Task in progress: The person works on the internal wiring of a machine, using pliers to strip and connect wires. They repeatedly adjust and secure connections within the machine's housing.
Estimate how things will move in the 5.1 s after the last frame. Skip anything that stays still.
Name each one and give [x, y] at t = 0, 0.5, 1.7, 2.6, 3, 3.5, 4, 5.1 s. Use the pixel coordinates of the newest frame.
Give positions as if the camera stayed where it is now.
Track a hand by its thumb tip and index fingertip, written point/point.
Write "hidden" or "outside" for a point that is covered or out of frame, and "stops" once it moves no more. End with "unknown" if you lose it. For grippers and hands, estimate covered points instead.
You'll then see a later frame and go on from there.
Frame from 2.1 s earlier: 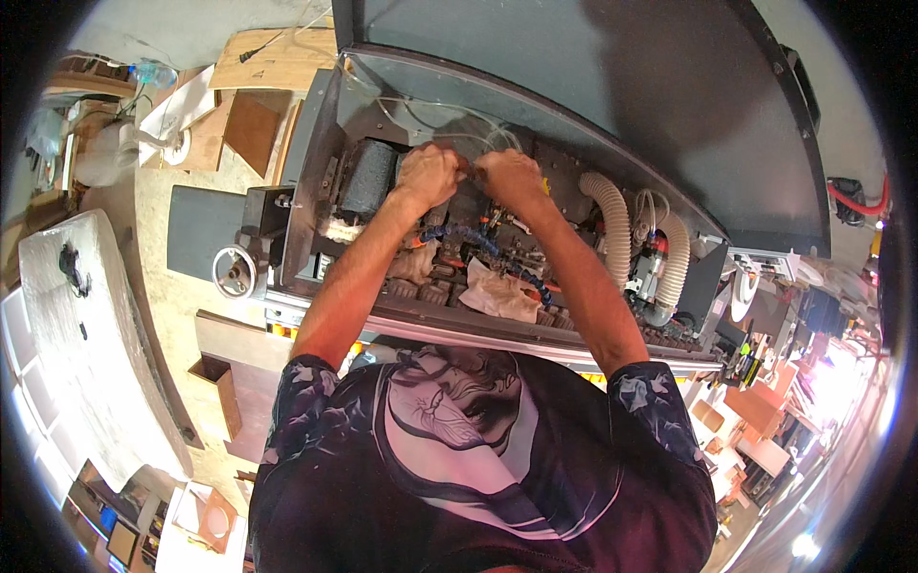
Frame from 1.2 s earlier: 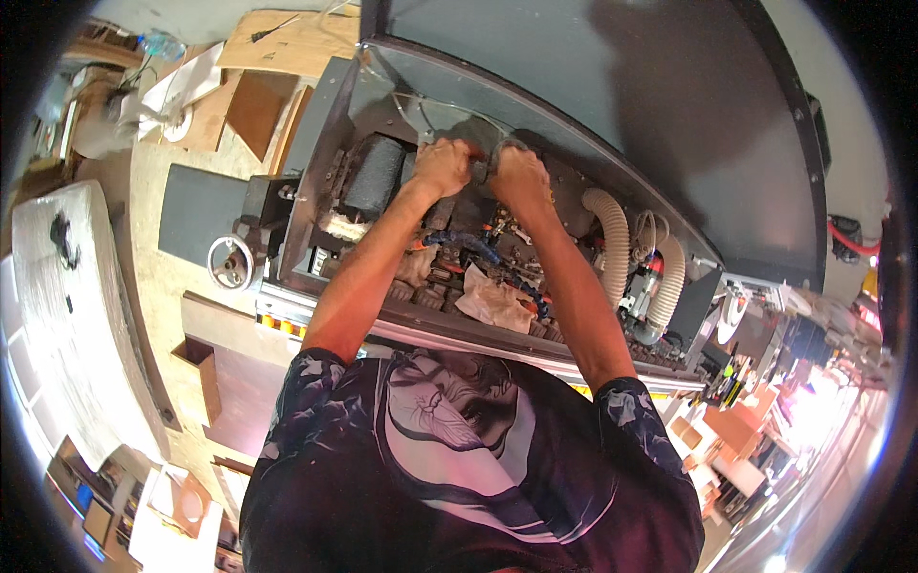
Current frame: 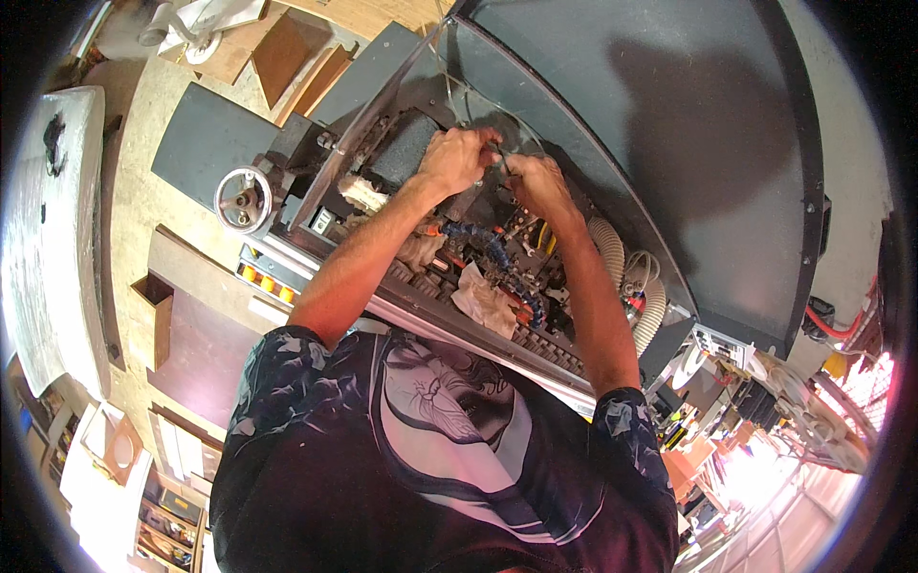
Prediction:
small dark hex key: [503, 162] [493, 169] [520, 162] [495, 174] [489, 178] [499, 178] [498, 173] [514, 168]
left hand: [497, 158]/[495, 142] [483, 158]/[476, 147] [478, 188]/[474, 180] [479, 186]/[462, 171] [467, 179]/[463, 171] [468, 182]/[463, 173] [468, 181]/[461, 173] [472, 188]/[462, 174]

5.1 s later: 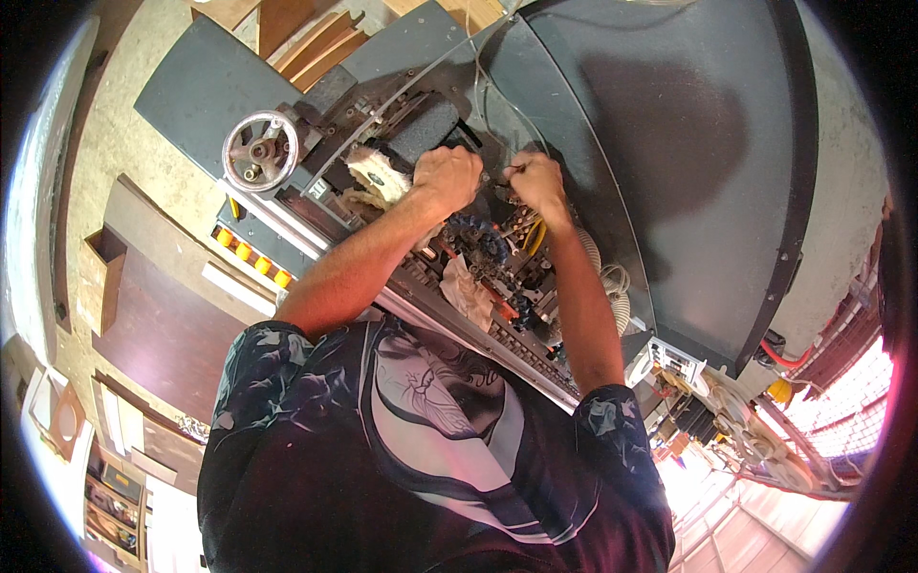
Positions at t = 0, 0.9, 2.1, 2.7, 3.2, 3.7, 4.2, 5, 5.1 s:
small dark hex key: [514, 169] [496, 178] [496, 174] [501, 175] [518, 168] [515, 174] [506, 174] [493, 173] [494, 174]

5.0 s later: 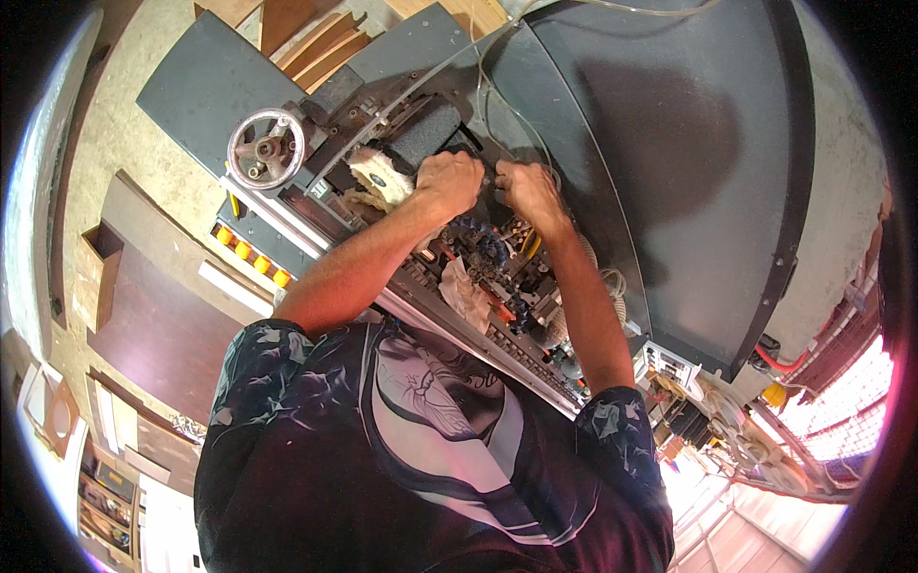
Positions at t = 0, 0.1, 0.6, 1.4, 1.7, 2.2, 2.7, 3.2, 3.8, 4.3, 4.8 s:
small dark hex key: [493, 176] [494, 177] [522, 176] [505, 189] [503, 189] hidden hidden hidden hidden hidden hidden
left hand: [476, 192]/[462, 172] [476, 193]/[463, 171] [474, 190]/[462, 171] [476, 192]/[460, 172] [479, 188]/[469, 177] [495, 180]/[494, 176] [503, 185]/[503, 183] [502, 184]/[501, 182] [504, 181]/[502, 183] [491, 185]/[489, 183] [491, 183]/[492, 178]
right hand: [507, 188]/[506, 178] [509, 187]/[510, 181] [515, 176]/[519, 173] [527, 199]/[529, 194] [525, 203]/[522, 192] [509, 196]/[514, 191] [513, 223]/[524, 203] [520, 209]/[522, 209] [501, 199]/[511, 200] [518, 221]/[522, 206] [503, 211]/[513, 197]

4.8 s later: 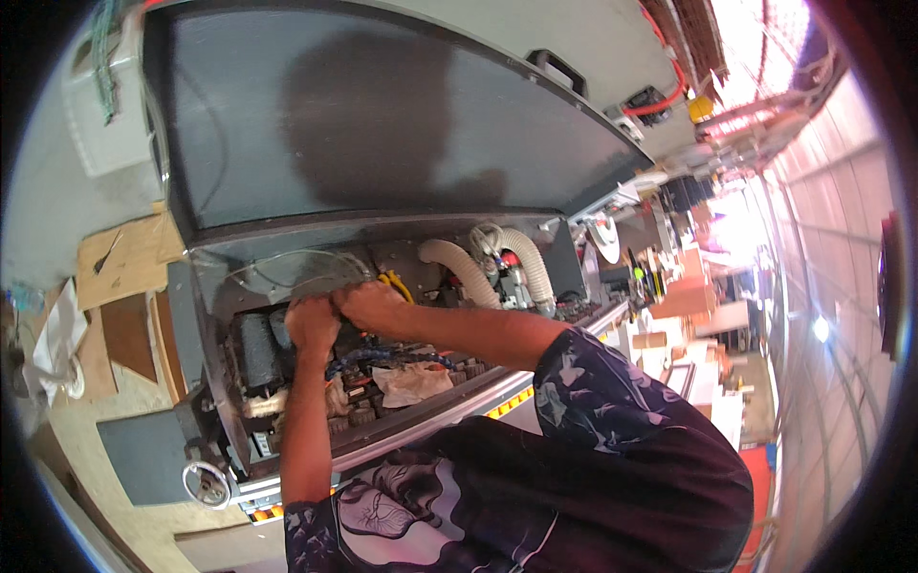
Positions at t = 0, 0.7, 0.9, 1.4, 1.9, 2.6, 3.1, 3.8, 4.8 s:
left hand: [330, 303]/[329, 298] [331, 309]/[329, 305] [335, 302]/[333, 298] [337, 303]/[334, 296] [297, 308]/[304, 297] [297, 306]/[306, 298] [303, 311]/[309, 301] [299, 314]/[300, 309] [297, 277]/[297, 262]
right hand: [354, 313]/[349, 296] [346, 321]/[346, 307] [355, 306]/[357, 297] [351, 295]/[344, 288] [338, 294]/[328, 291] [345, 293]/[339, 289] [339, 300]/[337, 294] [333, 312]/[340, 305] [322, 296]/[326, 297]

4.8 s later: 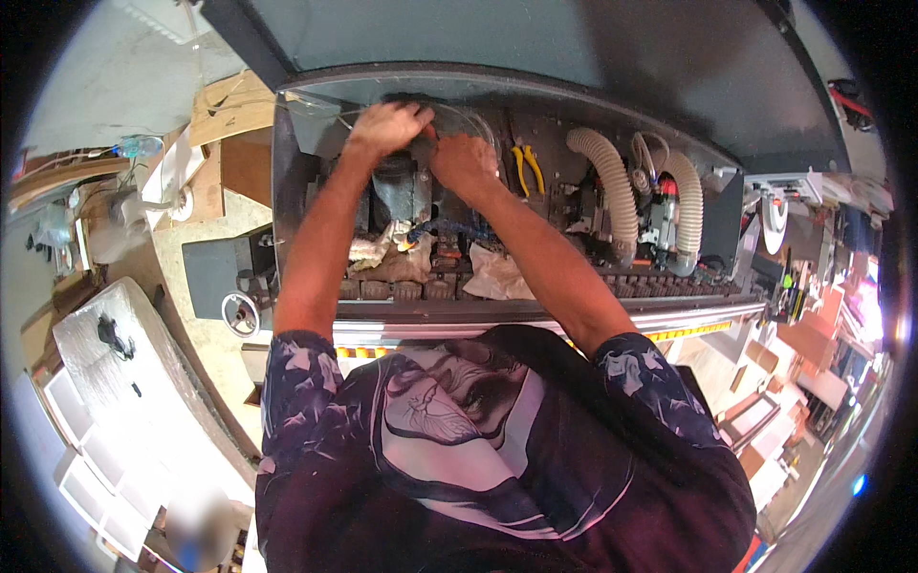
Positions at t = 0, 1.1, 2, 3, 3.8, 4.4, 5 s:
short clear plastic tube: [473, 120] [473, 120] [473, 120] [460, 118] [439, 119] [458, 128] [460, 129]
left hand: [420, 129]/[424, 114] [377, 253]/[376, 234] [455, 167]/[451, 154] [473, 148]/[467, 141] [444, 140]/[442, 137] [460, 158]/[455, 155] [459, 161]/[454, 157]
right hand: [442, 154]/[449, 156] [528, 177]/[534, 171] [494, 162]/[495, 163] [505, 167]/[501, 152] [492, 156]/[489, 144] [475, 150]/[471, 142] [491, 143]/[482, 145]

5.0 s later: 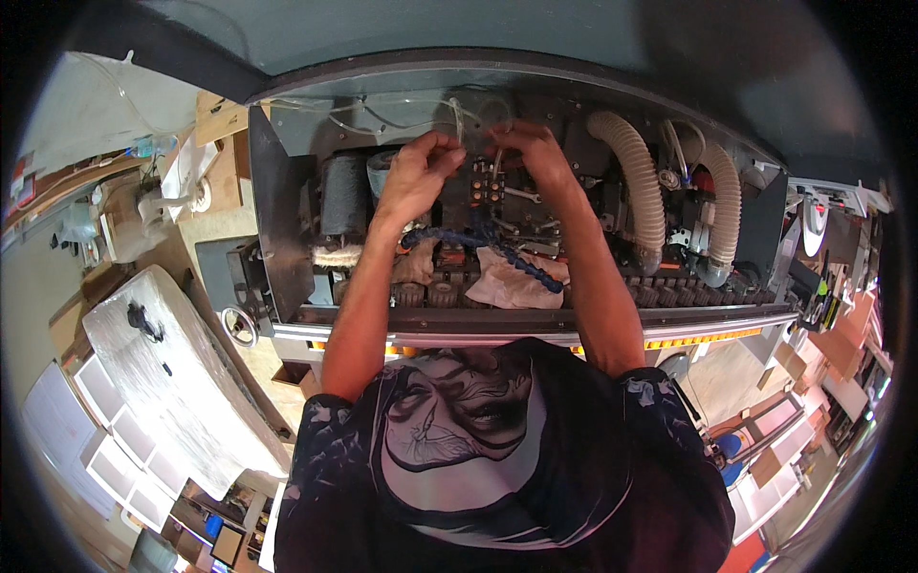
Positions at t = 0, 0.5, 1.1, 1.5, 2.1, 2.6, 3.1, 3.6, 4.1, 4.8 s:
short clear plastic tube: [458, 119] [480, 118] [480, 118] [480, 118] [480, 118] [480, 118] [480, 118] [474, 110] [464, 107] [470, 117]
long clear plastic tube: [351, 129] [351, 129] [351, 129] [351, 129] [351, 129] [351, 129] [351, 129] [344, 182] [334, 155] [331, 159]
left hand: [459, 154]/[456, 150] [459, 158]/[459, 146] [461, 132]/[465, 120] [461, 134]/[468, 121] [467, 176]/[451, 167] [477, 219]/[463, 208] [500, 183]/[477, 160] [475, 144]/[474, 131] [475, 136]/[477, 131] [486, 152]/[479, 147]
right hand: [497, 132]/[488, 133] [502, 111]/[493, 105] [485, 121]/[485, 107] [486, 124]/[486, 112] [490, 128]/[486, 115] [507, 123]/[510, 113] [496, 158]/[507, 155] [498, 132]/[504, 123] [500, 149]/[507, 139] [504, 132]/[519, 128]

